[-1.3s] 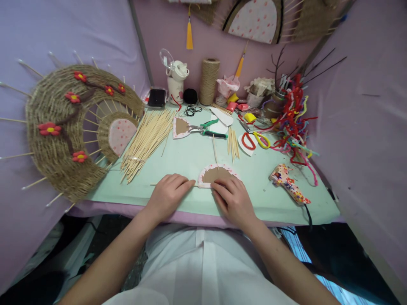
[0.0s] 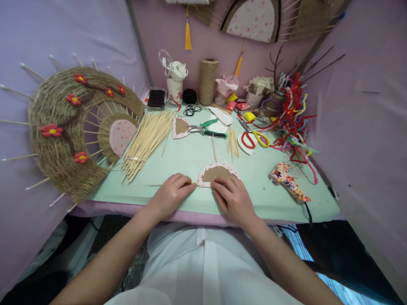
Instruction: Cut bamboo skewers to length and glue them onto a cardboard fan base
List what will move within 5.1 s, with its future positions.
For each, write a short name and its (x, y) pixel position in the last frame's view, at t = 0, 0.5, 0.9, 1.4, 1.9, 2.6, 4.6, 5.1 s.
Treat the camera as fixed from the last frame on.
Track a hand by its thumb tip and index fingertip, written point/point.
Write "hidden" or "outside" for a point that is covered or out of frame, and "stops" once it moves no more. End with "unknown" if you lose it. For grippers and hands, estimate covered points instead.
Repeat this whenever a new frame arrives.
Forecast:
right hand: (215, 191)/(210, 185) (215, 191)/(210, 185) (215, 191)/(210, 185) (216, 191)/(210, 185) (216, 191)/(210, 185) (216, 191)/(210, 185) (294, 186)/(287, 180) (298, 185)/(292, 181)

